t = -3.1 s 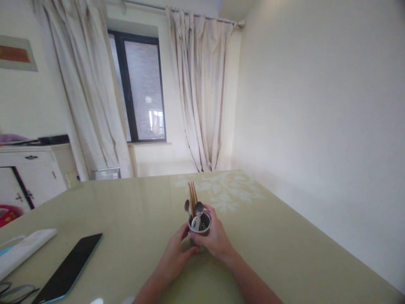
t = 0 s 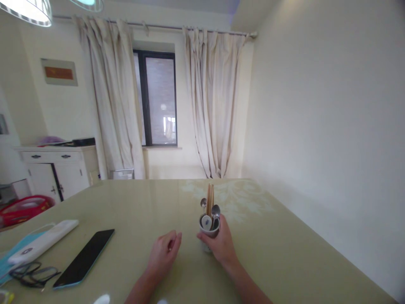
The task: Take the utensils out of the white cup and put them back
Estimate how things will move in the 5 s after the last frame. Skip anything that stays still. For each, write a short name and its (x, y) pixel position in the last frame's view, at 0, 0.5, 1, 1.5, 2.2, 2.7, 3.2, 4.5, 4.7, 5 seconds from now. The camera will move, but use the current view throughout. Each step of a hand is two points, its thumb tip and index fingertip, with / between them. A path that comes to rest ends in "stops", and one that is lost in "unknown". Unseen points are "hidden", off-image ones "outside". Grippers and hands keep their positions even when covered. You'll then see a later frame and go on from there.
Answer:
white utensil cup: (209, 234) (188, 255) (188, 255) (191, 256) (191, 253) (192, 249) (198, 243) (199, 250) stops
white ceramic spoon: (206, 224) (183, 248) (184, 247) (192, 242) (192, 240) (194, 237) (199, 232) (201, 236) stops
small metal spoon: (204, 206) (199, 211) (192, 217) (185, 224) (187, 221) (189, 219) (195, 216) (201, 214) stops
large metal spoon: (215, 214) (190, 232) (198, 232) (198, 240) (205, 234) (207, 232) (210, 227) (213, 223) stops
bundle of wooden chopsticks: (210, 201) (183, 217) (191, 221) (170, 195) (158, 231) (169, 245) (168, 247) (184, 231) (185, 223) (185, 223)
left hand: (183, 233)/(172, 249) (188, 204)/(191, 203) (201, 209)/(201, 213) (161, 175)/(165, 174) (156, 202)/(154, 204) (178, 214)/(177, 219) (172, 236)/(170, 228) (185, 249)/(189, 238) (185, 218)/(190, 216) (196, 223)/(201, 221)
right hand: (200, 233)/(211, 218) (174, 272)/(184, 234) (177, 273)/(186, 236) (178, 272)/(189, 231) (178, 271)/(190, 229) (181, 263)/(193, 227) (187, 251)/(198, 220) (212, 228)/(202, 218) (213, 224)/(203, 219) (208, 223)/(206, 223)

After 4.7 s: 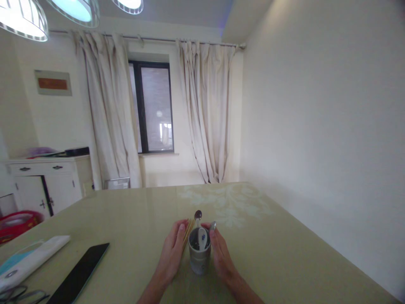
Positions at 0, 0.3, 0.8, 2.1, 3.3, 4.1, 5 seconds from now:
white ceramic spoon: (202, 239) (202, 239) (202, 239) (202, 239) (202, 239) (197, 248) (198, 248)
small metal spoon: (198, 220) (198, 220) (195, 227) (178, 227) (187, 226) hidden (170, 233)
large metal spoon: (212, 229) (210, 226) (210, 234) (208, 233) (204, 227) (176, 228) (176, 228)
left hand: (183, 225)/(188, 223) (195, 231)/(199, 228) (200, 237)/(200, 236) (184, 243)/(182, 236) (185, 235)/(191, 234) unknown
right hand: (212, 231)/(201, 225) (207, 229)/(204, 230) (201, 231)/(209, 241) (204, 231)/(209, 242) (205, 226)/(205, 224) (198, 239)/(204, 237) (205, 236)/(203, 239)

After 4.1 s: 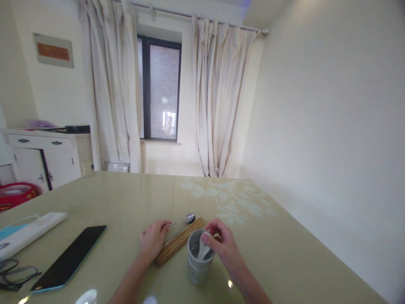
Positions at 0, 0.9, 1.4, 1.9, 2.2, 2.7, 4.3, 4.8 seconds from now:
white ceramic spoon: (204, 247) (204, 247) (204, 224) (167, 215) (171, 217) (174, 220) stops
right hand: (201, 234)/(206, 232) (208, 232)/(206, 235) (217, 217)/(217, 221) (215, 219)/(211, 225) (214, 219)/(211, 227) (230, 213)/(229, 231) (225, 216)/(233, 232) (221, 223)/(233, 233)

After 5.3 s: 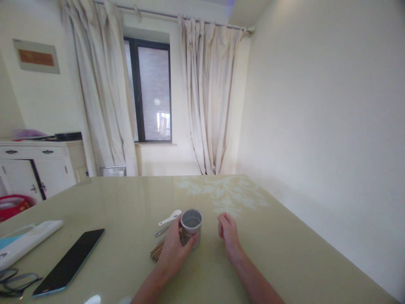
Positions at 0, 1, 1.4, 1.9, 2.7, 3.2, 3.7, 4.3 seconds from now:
white utensil cup: (191, 229) (204, 251) stops
wooden chopstick: hidden hidden (193, 224) (201, 223) (225, 213) (212, 221) stops
wooden chopstick: hidden hidden hidden hidden hidden (194, 229) (219, 212) (217, 221)
left hand: (194, 232)/(184, 214) (179, 237)/(179, 242) (185, 232)/(184, 238) (190, 230)/(193, 236) (178, 234)/(180, 238) (181, 235)/(183, 240) (183, 228)/(186, 231) (176, 235)/(176, 239)
right hand: (217, 214)/(222, 223) (210, 215)/(204, 230) (209, 215)/(204, 228) (207, 216)/(203, 220) (235, 202)/(231, 199) (216, 210)/(208, 221) (230, 202)/(226, 209) (219, 208)/(216, 215)

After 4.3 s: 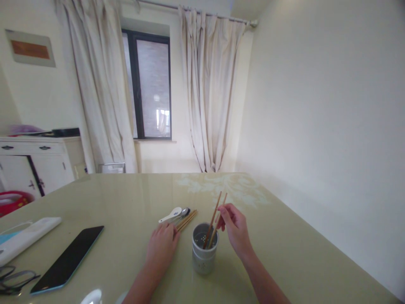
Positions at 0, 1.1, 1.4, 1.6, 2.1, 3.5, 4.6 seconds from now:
wooden chopstick: hidden (246, 205) (221, 216) (217, 221) (212, 220) hidden hidden
left hand: (176, 233)/(176, 236) (190, 221)/(199, 226) (178, 229)/(180, 230) (176, 233)/(179, 234) (177, 232)/(180, 235) (176, 233)/(177, 237) (191, 228)/(195, 225)
right hand: (220, 206)/(217, 213) (255, 196)/(253, 198) (223, 205)/(224, 211) (217, 209)/(221, 217) (209, 212)/(207, 222) (224, 204)/(215, 205) (213, 211)/(208, 209)

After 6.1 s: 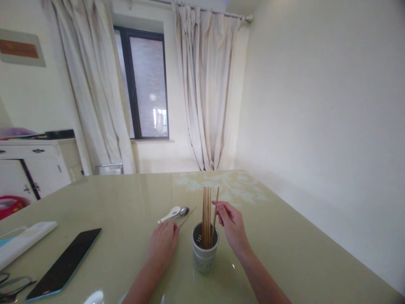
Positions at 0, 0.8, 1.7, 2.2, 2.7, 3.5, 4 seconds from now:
white utensil cup: (205, 248) (205, 248) (205, 248) (208, 262) stops
wooden chopstick: (185, 220) (183, 208) hidden hidden hidden hidden hidden
left hand: (176, 227)/(177, 232) (187, 217)/(184, 215) (200, 224)/(199, 228) (201, 228)/(196, 230) (165, 222)/(167, 226) (165, 226)/(168, 230) (168, 227)/(170, 230)
right hand: (218, 203)/(212, 203) (206, 211)/(206, 222) (198, 223)/(202, 228) (199, 225)/(203, 232) unknown

